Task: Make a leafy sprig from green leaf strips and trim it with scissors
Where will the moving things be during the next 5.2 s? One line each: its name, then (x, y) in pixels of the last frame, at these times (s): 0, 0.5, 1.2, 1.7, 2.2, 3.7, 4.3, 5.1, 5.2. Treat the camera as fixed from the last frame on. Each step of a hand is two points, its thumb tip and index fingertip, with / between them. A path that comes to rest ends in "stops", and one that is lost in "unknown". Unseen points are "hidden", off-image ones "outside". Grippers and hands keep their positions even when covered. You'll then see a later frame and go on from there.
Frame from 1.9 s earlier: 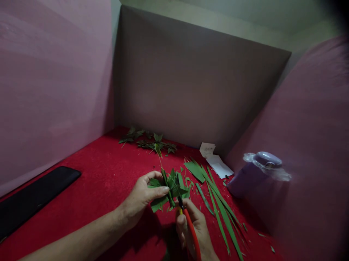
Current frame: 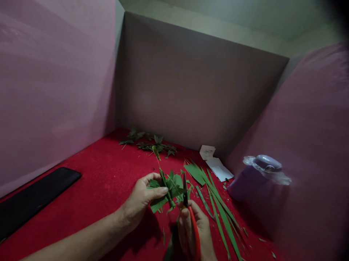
woven green leaf sprig: (166, 191) (163, 186) (166, 188) (171, 193) (169, 194) (191, 192) (178, 213) (178, 219) (176, 221)
red and yellow scissors: (188, 207) (183, 203) (181, 203) (187, 214) stops
left hand: (168, 188)/(164, 183) (164, 183)/(160, 177) (166, 186)/(163, 179) (171, 192)/(167, 185) (170, 191)/(167, 186) (184, 208)/(173, 220) (181, 220)/(181, 188) (179, 206)/(181, 194) (179, 206)/(184, 204)
right hand: (182, 207)/(180, 210) (181, 207)/(183, 196) (188, 199)/(181, 198) (182, 205)/(181, 198) (194, 201)/(178, 202) (202, 197)/(200, 192) (190, 214)/(185, 203) (181, 215)/(179, 211) (180, 217)/(177, 211)

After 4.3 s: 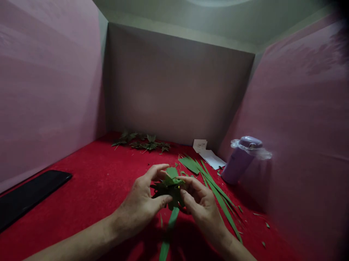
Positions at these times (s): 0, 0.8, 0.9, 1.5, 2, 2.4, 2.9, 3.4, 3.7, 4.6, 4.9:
woven green leaf sprig: (170, 190) (170, 196) (169, 198) (170, 201) (170, 202) (169, 202) (168, 204) (170, 204) stops
left hand: (172, 195)/(171, 167) (170, 182)/(171, 173) (170, 182)/(175, 180) (168, 188)/(170, 192) (168, 189)/(172, 185) (170, 187)/(173, 190) (167, 186)/(171, 191) (169, 187)/(172, 193) (168, 188)/(172, 194) (167, 187)/(171, 192) (170, 188)/(173, 187)
right hand: (181, 189)/(177, 182) (174, 193)/(172, 191) (173, 196)/(170, 192) (173, 196)/(171, 190) (174, 195)/(172, 189) (172, 198)/(169, 193) (174, 196)/(173, 187) (180, 193)/(179, 200) (179, 191)/(180, 199) (180, 189)/(179, 196) (179, 188)/(179, 193)

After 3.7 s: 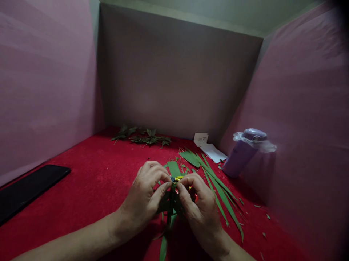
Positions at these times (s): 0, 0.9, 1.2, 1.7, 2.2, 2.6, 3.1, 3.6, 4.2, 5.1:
woven green leaf sprig: (171, 199) (172, 198) (173, 199) (172, 202) (170, 201) (167, 196) (167, 196) (169, 195) (169, 193) (174, 182)
left hand: (169, 182)/(173, 188) (168, 181)/(172, 187) (171, 182)/(173, 181) (171, 186)/(174, 181) (174, 182)/(171, 179) (169, 178)/(166, 177) (169, 177)/(167, 178) (170, 175)/(168, 174) (174, 183)/(172, 174) (176, 190)/(178, 180)
right hand: (180, 185)/(180, 193) (181, 183)/(180, 190) (180, 182)/(180, 187) (178, 183)/(178, 189) (183, 178)/(179, 182) (173, 185)/(177, 182) (174, 185)/(177, 184) (175, 184)/(178, 184) (176, 185)/(177, 183) (184, 176)/(184, 176)

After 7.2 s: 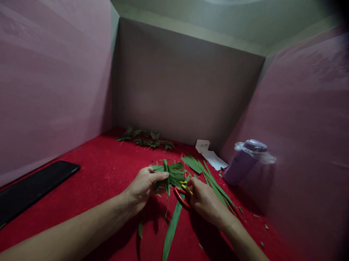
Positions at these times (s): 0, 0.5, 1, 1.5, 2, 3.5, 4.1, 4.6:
woven green leaf sprig: (168, 174) (162, 164) (152, 153) (154, 157) (155, 158) (156, 159) stops
left hand: (170, 174)/(170, 174) (164, 164)/(160, 164) (154, 154)/(146, 156) (156, 157)/(148, 160) (156, 159)/(149, 160) (158, 160)/(152, 161) stops
right hand: (195, 197)/(189, 191) (192, 203)/(184, 183) (176, 201)/(177, 192) (178, 196)/(178, 192) stops

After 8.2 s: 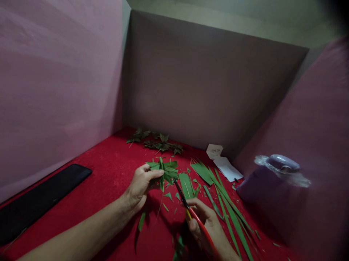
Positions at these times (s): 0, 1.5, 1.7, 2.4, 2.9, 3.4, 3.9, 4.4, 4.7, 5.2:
right hand: (190, 220)/(184, 207) (187, 220)/(185, 207) (187, 221)/(185, 207) (186, 224)/(185, 206) (184, 224)/(185, 206) (183, 222)/(186, 206) (185, 223)/(185, 207) stops

